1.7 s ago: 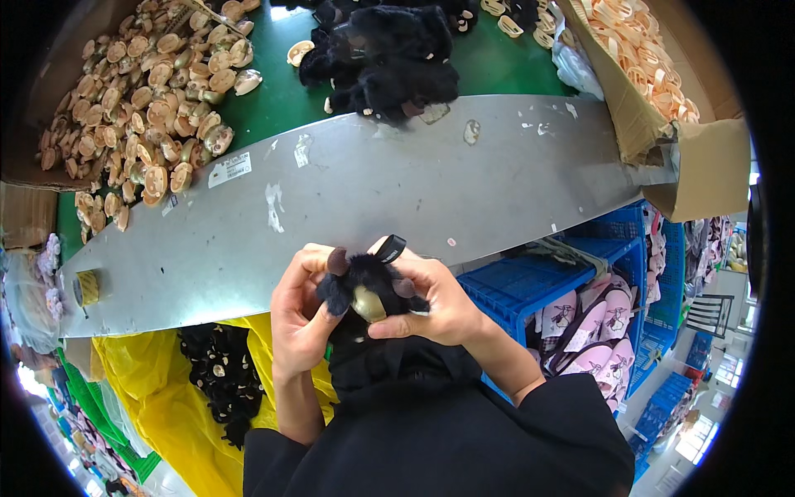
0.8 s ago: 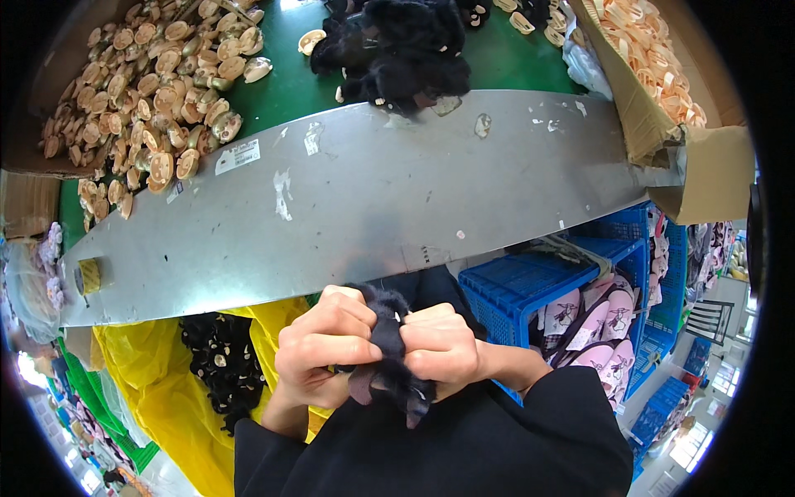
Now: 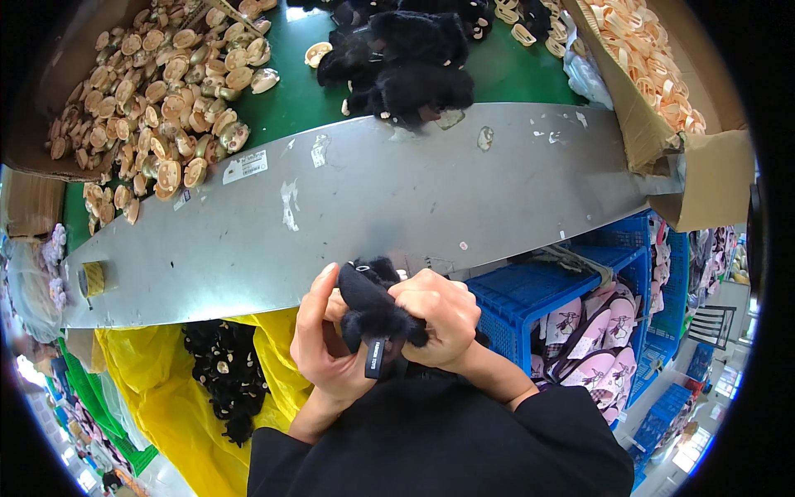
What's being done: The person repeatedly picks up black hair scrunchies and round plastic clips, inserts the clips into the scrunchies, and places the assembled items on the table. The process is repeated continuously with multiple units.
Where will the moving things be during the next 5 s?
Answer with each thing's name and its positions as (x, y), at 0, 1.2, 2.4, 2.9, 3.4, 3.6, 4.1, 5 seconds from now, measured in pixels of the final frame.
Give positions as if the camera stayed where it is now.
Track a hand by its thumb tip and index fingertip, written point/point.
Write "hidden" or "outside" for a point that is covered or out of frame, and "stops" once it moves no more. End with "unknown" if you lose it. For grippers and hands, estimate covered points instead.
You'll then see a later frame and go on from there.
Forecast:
black horned plush toy: (376, 311) (392, 269) (355, 265) (357, 287) (357, 300) (352, 305) (348, 306) (355, 315)
cream slotted plastic disc: hidden (442, 235) (408, 263) (388, 262) (369, 281) (365, 282) (368, 294) (383, 316)
left hand: (388, 318)/(320, 265) (393, 297)/(360, 263) (369, 276)/(357, 257) (378, 294)/(364, 278) (381, 293)/(364, 277) (372, 295)/(355, 282) (378, 311)/(357, 283) (364, 301)/(363, 295)
right hand: (378, 312)/(397, 303) (403, 297)/(396, 283) (416, 202)/(397, 230) (396, 222)/(382, 224) (367, 255)/(366, 234) (352, 278)/(350, 249) (357, 339)/(345, 257) (392, 237)/(380, 291)

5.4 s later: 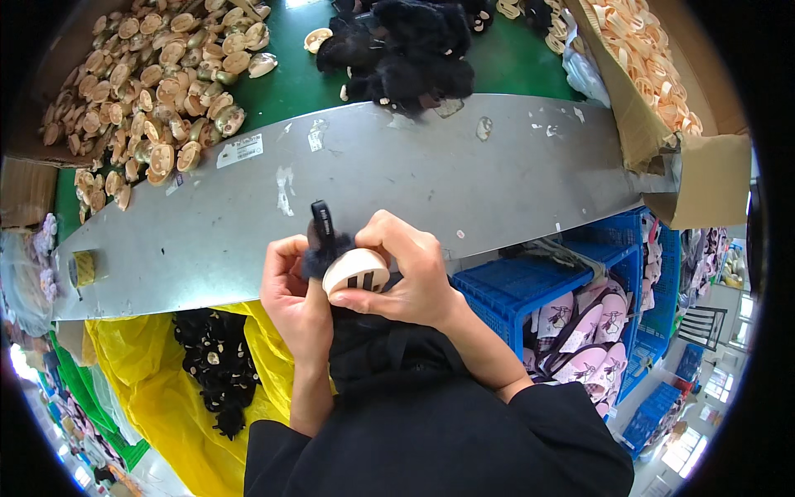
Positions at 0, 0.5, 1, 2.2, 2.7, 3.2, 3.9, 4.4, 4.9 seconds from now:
black horned plush toy: (330, 261) (339, 245) (373, 242) (341, 237) (347, 219) (349, 208) (349, 213) (348, 213) (148, 368)
cream slotted plastic disc: (356, 275) (365, 266) (393, 269) hidden hidden hidden hidden hidden hidden
left hand: (323, 255)/(318, 246) (319, 263)/(321, 246) (381, 259)/(368, 257) (296, 250)/(302, 228) (340, 233)/(313, 204) (348, 242)/(317, 198) (348, 238)/(320, 200) (341, 252)/(320, 201) (172, 322)/(168, 331)
right hand: (334, 286)/(371, 262) (345, 265)/(398, 274) (405, 216)/(384, 211) (361, 243)/(349, 203) (367, 212)/(378, 174) (376, 197)/(385, 168) (376, 204)/(377, 170) (374, 204)/(377, 172) (401, 202)/(405, 170)

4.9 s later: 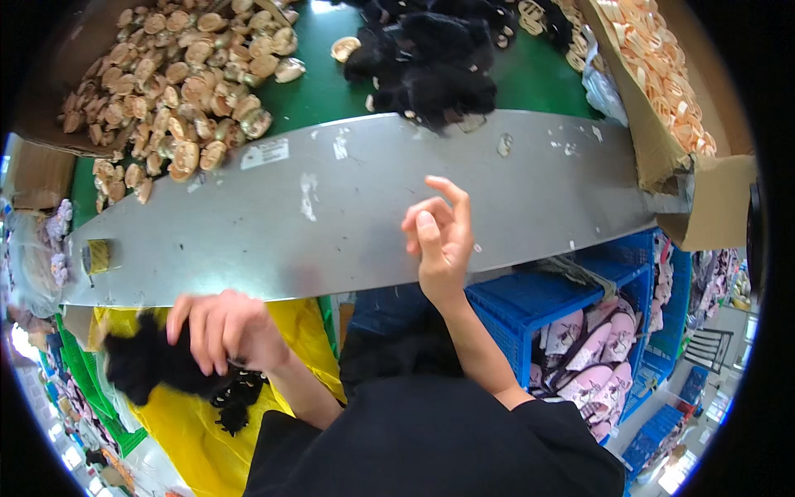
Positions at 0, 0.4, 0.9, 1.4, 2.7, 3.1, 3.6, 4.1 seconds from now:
black horned plush toy: (435, 96) (435, 96) (435, 96) (435, 96) (414, 222) (398, 243) (378, 275) (381, 260)
gold plastic face piece: hidden hidden (259, 105) (462, 227) (473, 246) (453, 258) (456, 263) (449, 265)
left hand: (189, 316)/(185, 324) (185, 177)/(168, 164) (273, 125)/(269, 102) (456, 243)/(493, 159) (401, 270)/(386, 242) (408, 272)/(381, 222) (366, 289)/(341, 210) (372, 264)/(383, 246)
right hand: (422, 214)/(427, 183) (406, 217)/(400, 204) (401, 218)/(397, 203) (471, 215)/(445, 190) (485, 216)/(449, 223) (410, 263)/(429, 228) (424, 256)/(420, 258) (414, 253)/(419, 262)

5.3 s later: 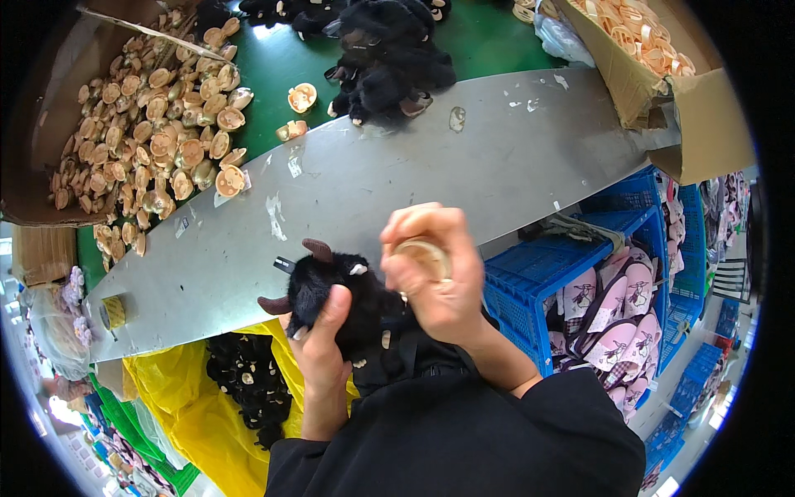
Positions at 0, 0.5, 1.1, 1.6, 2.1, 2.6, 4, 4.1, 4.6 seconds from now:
black horned plush toy: (338, 301) (342, 305) (344, 299) (347, 290) (338, 275) (370, 295) (355, 276) (354, 277) (357, 268)
gold plastic face piece: (421, 262) (399, 278) (403, 278) (388, 270) (367, 271) (403, 255) (385, 255) (384, 257) (385, 250)
left hand: (342, 293)/(332, 261) (335, 289)/(335, 272) (339, 290)/(335, 266) (347, 290)/(341, 263) (345, 287)/(343, 273) (351, 301)/(355, 257) (342, 274)/(346, 254) (344, 274)/(345, 254) (360, 264)/(354, 259)
right hand: (393, 265)/(402, 241) (375, 274)/(375, 250) (379, 280)/(374, 259) (361, 267)/(371, 242) (344, 294)/(349, 241) (370, 277)/(377, 251) (362, 281)/(374, 229) (358, 285)/(373, 230) (359, 259)/(373, 220)

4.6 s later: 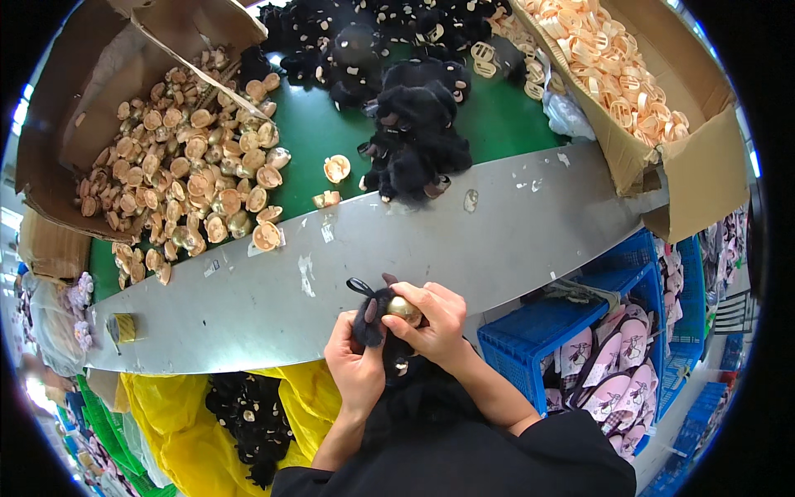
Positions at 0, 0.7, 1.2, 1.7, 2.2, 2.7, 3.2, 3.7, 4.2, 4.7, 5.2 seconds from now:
black horned plush toy: (383, 326) (383, 333) (394, 351) (386, 365) (384, 426) (393, 396) (361, 362) (431, 316) (405, 344) (405, 351) (410, 359)
gold plastic face piece: (404, 312) (401, 328) (413, 355) hidden hidden hidden hidden hidden hidden hidden hidden
left hand: (382, 322)/(376, 318) (389, 338)/(372, 328) (389, 364)/(382, 346) (373, 360)/(376, 343) (386, 429)/(371, 410) (389, 392)/(368, 392) (380, 370)/(351, 352) (390, 349)/(367, 318) (386, 347)/(374, 355) (391, 356)/(378, 366) (401, 357)/(384, 367)
right hand: (381, 318)/(396, 287) (408, 338)/(397, 299) (424, 365)/(386, 327) (384, 393)/(394, 365) (397, 428)/(406, 427) (388, 404)/(398, 394) (368, 387)/(380, 363) (419, 325)/(429, 289) (405, 343)/(382, 308) (405, 348)/(383, 312) (409, 385)/(379, 326)

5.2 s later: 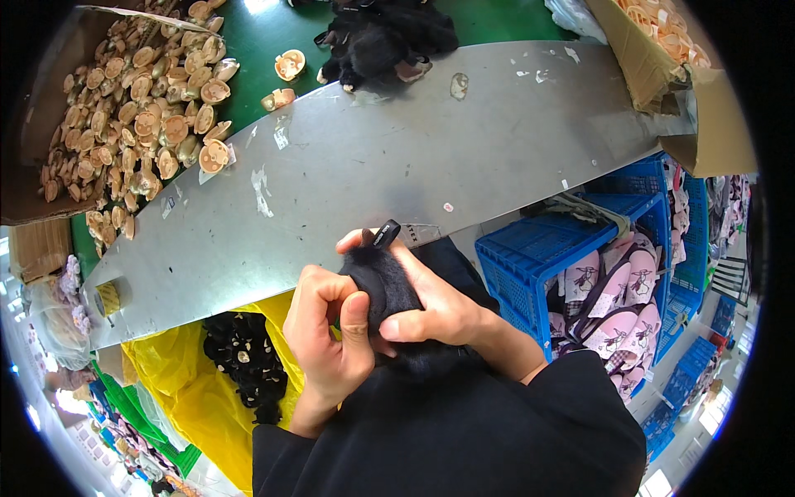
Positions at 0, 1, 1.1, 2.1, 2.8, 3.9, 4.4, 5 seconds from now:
black horned plush toy: (385, 292) (394, 273) (396, 272) (368, 280) (318, 252) (363, 271) (367, 279) (357, 285)
cream slotted plastic disc: hidden hidden hidden hidden outside (389, 265) (382, 274) (385, 295)
left hand: (370, 293)/(352, 304) (358, 292)/(339, 252) (361, 299)/(341, 244) (370, 291)/(345, 254) (313, 267)/(290, 245) (386, 285)/(364, 251) (408, 281)/(379, 253) (392, 282)/(364, 255)
right hand: (384, 328)/(345, 248) (403, 290)/(369, 287) (409, 286)/(371, 287) (486, 88)/(492, 87) outside (377, 205)/(385, 213) (376, 199)/(390, 217) (378, 235)/(384, 253)

